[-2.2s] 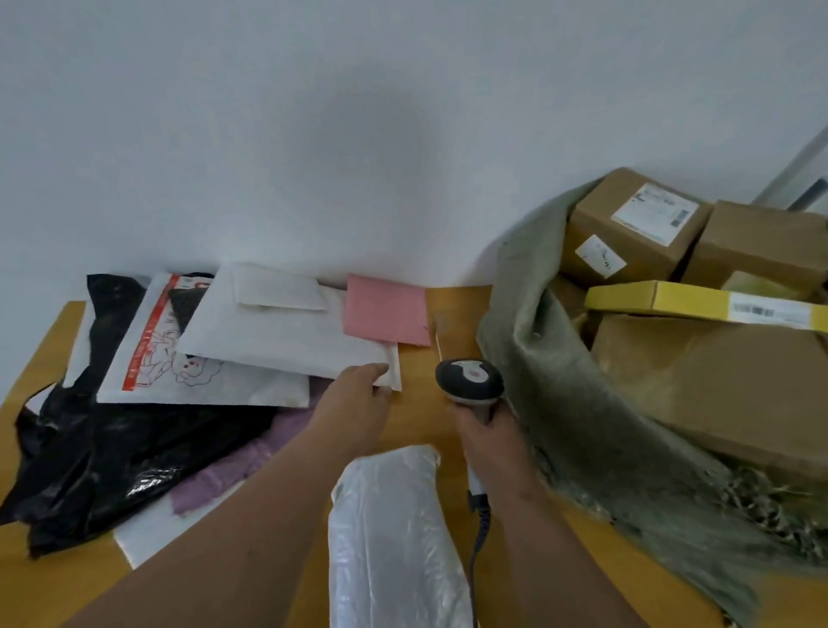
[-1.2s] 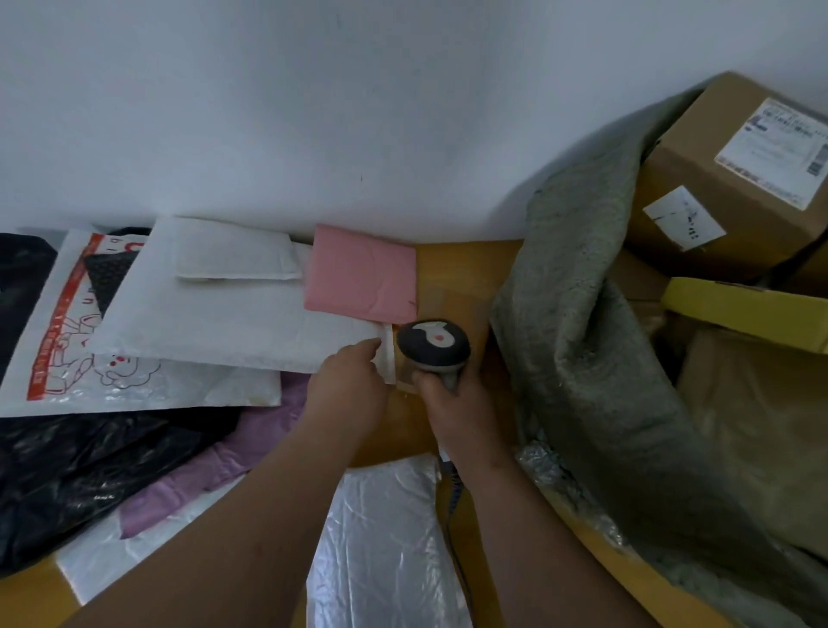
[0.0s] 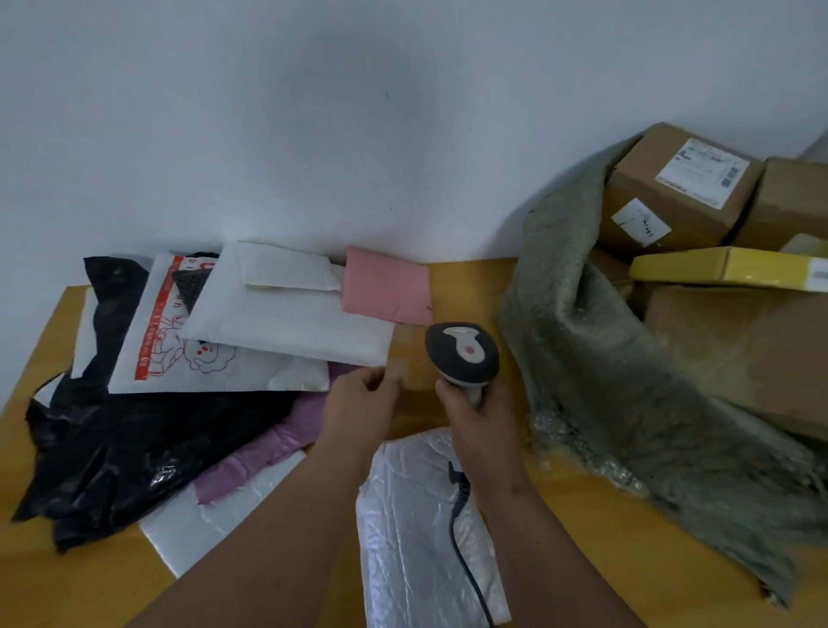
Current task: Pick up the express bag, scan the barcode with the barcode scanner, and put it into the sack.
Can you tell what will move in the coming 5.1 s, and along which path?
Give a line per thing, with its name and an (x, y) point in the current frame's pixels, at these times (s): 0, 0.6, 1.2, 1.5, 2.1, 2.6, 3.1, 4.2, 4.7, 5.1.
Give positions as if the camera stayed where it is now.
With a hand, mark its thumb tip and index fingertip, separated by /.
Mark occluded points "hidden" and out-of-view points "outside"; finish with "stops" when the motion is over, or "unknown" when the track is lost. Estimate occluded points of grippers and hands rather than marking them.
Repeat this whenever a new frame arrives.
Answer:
handheld barcode scanner: (463, 361) (427, 421) (410, 422) (503, 421) (641, 453) (584, 443) (564, 459) (634, 503) (605, 500) (701, 518)
small flat cardboard box with orange tape: (420, 363) (343, 368) (364, 398) (412, 382) (475, 376) (431, 389) (413, 397) (455, 412) (449, 414) (505, 378)
left hand: (398, 372)/(407, 381) (303, 416)/(282, 382) (353, 465)/(339, 415) (416, 476)/(472, 441) (445, 433)/(416, 404) (387, 446)/(340, 385) (359, 430)/(317, 375) (418, 453)/(371, 392) (405, 447)/(375, 373) (456, 440)/(438, 349)
right hand: (438, 380)/(449, 374) (395, 433)/(407, 411) (376, 423)/(396, 417) (451, 435)/(470, 403) (642, 527)/(576, 385) (563, 471)/(561, 428) (549, 504)/(540, 458) (613, 548)/(616, 530) (585, 545)/(582, 511) (665, 552)/(663, 540)

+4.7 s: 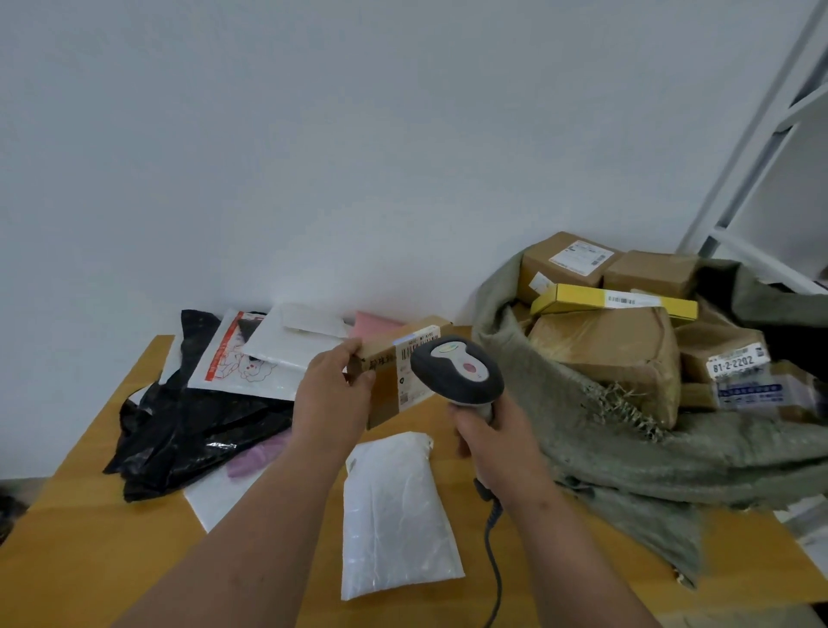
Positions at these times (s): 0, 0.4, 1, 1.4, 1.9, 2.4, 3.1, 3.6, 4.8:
handheld barcode scanner: (459, 379) (488, 369) (800, 304) outside outside (800, 299) (471, 344) (401, 342) (407, 411)
small flat cardboard box with orange tape: (397, 368) (420, 333) (684, 228) (803, 248) (753, 317) (700, 310) stops
white bubble mailer bag: (396, 515) (396, 515) (396, 515) (396, 515) (396, 515) (396, 515) (396, 515) (396, 515) (348, 454)
left hand: (367, 366)/(355, 332) (386, 346)/(380, 304) (648, 255)/(651, 204) (750, 269)/(780, 233) (722, 330)/(754, 288) (660, 292)/(669, 264) (383, 360)/(388, 336) (323, 396)/(328, 377) (339, 424)/(334, 418)
right hand: (449, 401)/(450, 388) (474, 387)/(475, 383) (764, 308)/(774, 295) outside outside (771, 304)/(770, 302) (449, 354)/(452, 356) (386, 356)/(391, 361) (389, 415)/(396, 418)

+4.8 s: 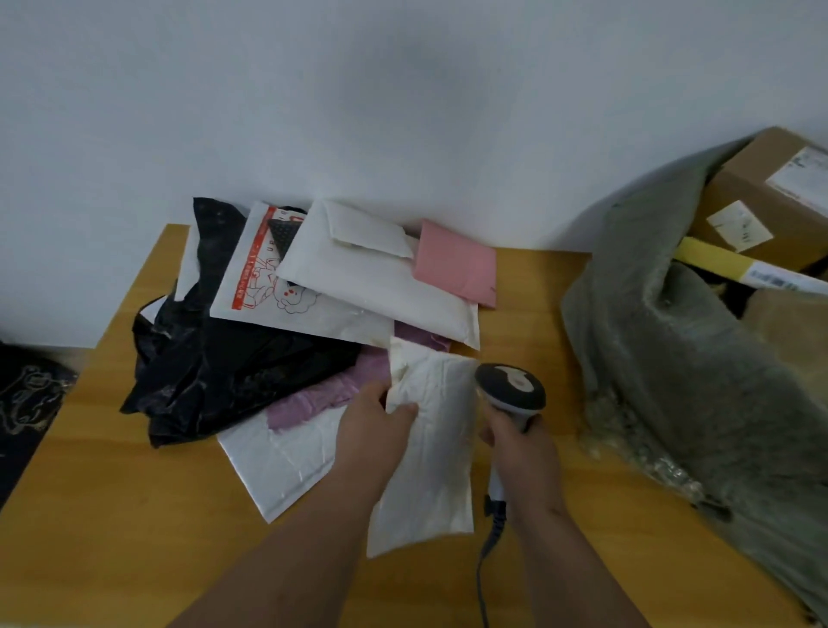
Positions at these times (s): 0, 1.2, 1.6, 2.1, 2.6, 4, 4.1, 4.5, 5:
handheld barcode scanner: (511, 396) (569, 392) (654, 403) (648, 437) (695, 475) outside outside outside outside
white bubble mailer bag: (427, 443) (420, 508) (519, 517) (584, 497) (703, 591) hidden hidden hidden hidden
left hand: (415, 400)/(407, 388) (379, 405)/(381, 393) (425, 412)/(424, 409) (426, 385)/(431, 384) (449, 409)/(454, 402) (624, 304)/(652, 301) (714, 273)/(747, 267) outside outside
right hand: (486, 399)/(493, 402) (485, 430)/(502, 390) (588, 411)/(612, 392) (612, 452)/(599, 459) (654, 495)/(642, 508) outside outside outside outside

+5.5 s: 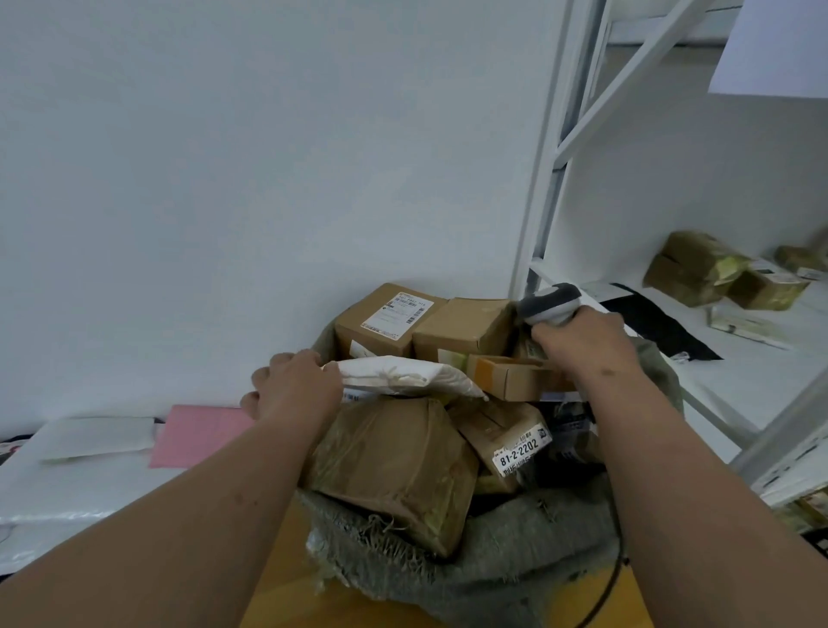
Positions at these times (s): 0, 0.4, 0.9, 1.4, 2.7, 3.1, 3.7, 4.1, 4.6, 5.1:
handheld barcode scanner: (550, 307) (584, 340) (587, 347) (593, 324) (588, 318) (557, 348) (533, 343) (540, 331) (607, 243) (534, 304)
green woven sack: (479, 486) (482, 484) (481, 483) (469, 481) (463, 473) (462, 478) (456, 473) (457, 464) (481, 428) (465, 453)
left hand: (324, 361)/(322, 363) (337, 373)/(285, 383) (341, 378)/(307, 395) (326, 355)/(318, 352) (332, 340)/(331, 332) unknown
right hand: (543, 326)/(552, 338) (570, 350)/(587, 371) (581, 355)/(590, 377) (580, 336)/(585, 358) (568, 321)/(576, 333) (536, 350)/(547, 362) (513, 347)/(526, 358) (518, 343)/(529, 356) (580, 244)/(583, 259) (525, 310)/(543, 322)

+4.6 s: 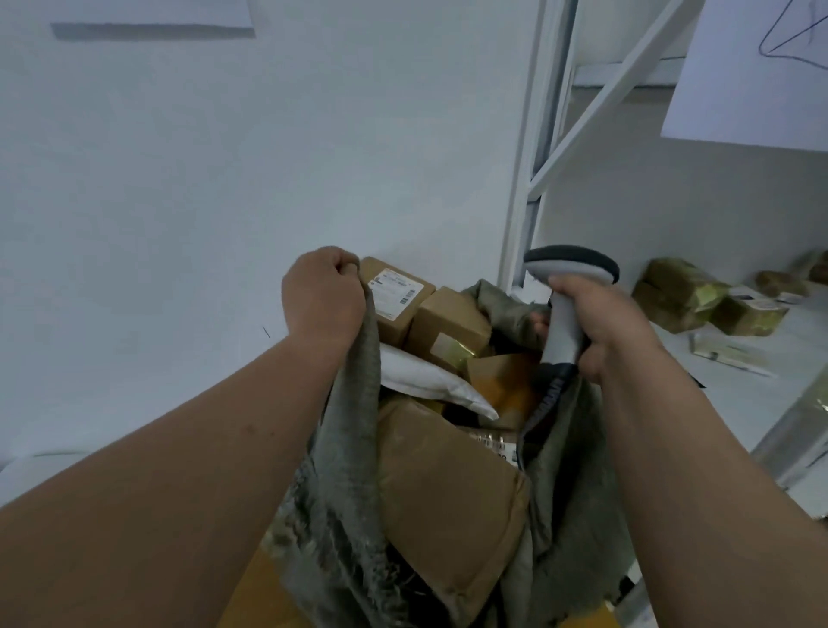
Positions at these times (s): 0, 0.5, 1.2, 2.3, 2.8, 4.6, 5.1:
handheld barcode scanner: (569, 281) (505, 338) (502, 363) (512, 291) (491, 351) (540, 475) (532, 479)
green woven sack: (453, 466) (439, 487) (445, 495) (431, 454) (419, 494) (406, 484) (398, 482)
left hand: (336, 260)/(353, 258) (329, 387)/(336, 373) (353, 380)/(339, 370) (337, 278)/(356, 271) (318, 383)/(324, 377) outside/(255, 616) (234, 471)/(231, 468)
right hand: (542, 282)/(547, 296) (495, 345)/(515, 356) (486, 373)/(506, 381) (504, 304)/(522, 294) (482, 366)/(493, 378) (513, 483)/(517, 515) (509, 484)/(519, 520)

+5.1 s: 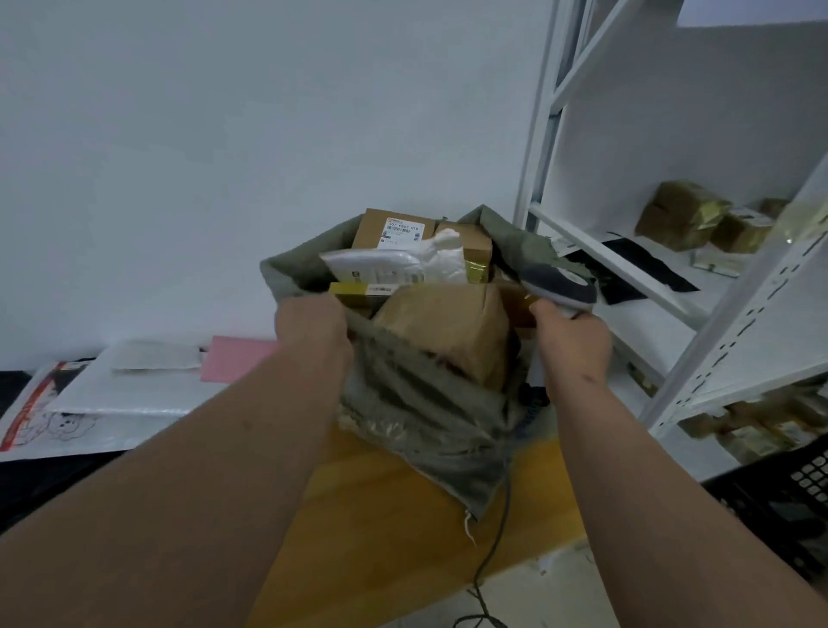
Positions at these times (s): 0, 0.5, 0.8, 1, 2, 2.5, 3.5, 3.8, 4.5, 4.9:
handheld barcode scanner: (558, 293) (536, 291) (495, 265) (453, 266) (138, 330) (119, 376) (178, 374) (178, 367) (174, 337) (160, 328)
green woven sack: (427, 375) (438, 377) (454, 373) stops
large white padded envelope: (145, 390) (145, 390) (145, 390) (145, 390) (145, 390) (145, 390) (153, 389) (156, 392) (128, 382) (111, 355)
left hand: (327, 305)/(324, 302) (370, 322)/(385, 311) (368, 306)/(358, 277) (356, 299)/(343, 271) (109, 384)/(103, 351) (36, 444)/(33, 415) (115, 408)/(135, 378) (110, 394)/(132, 383) (27, 374)/(53, 352) outside
right hand: (539, 303)/(547, 319) (525, 302)/(531, 328) (488, 283)/(504, 307) (449, 288)/(469, 310) (131, 355)/(146, 374) (113, 403)/(121, 416) (167, 391)/(173, 396) (166, 386)/(172, 391) (151, 354)/(167, 363) (132, 347)/(150, 346)

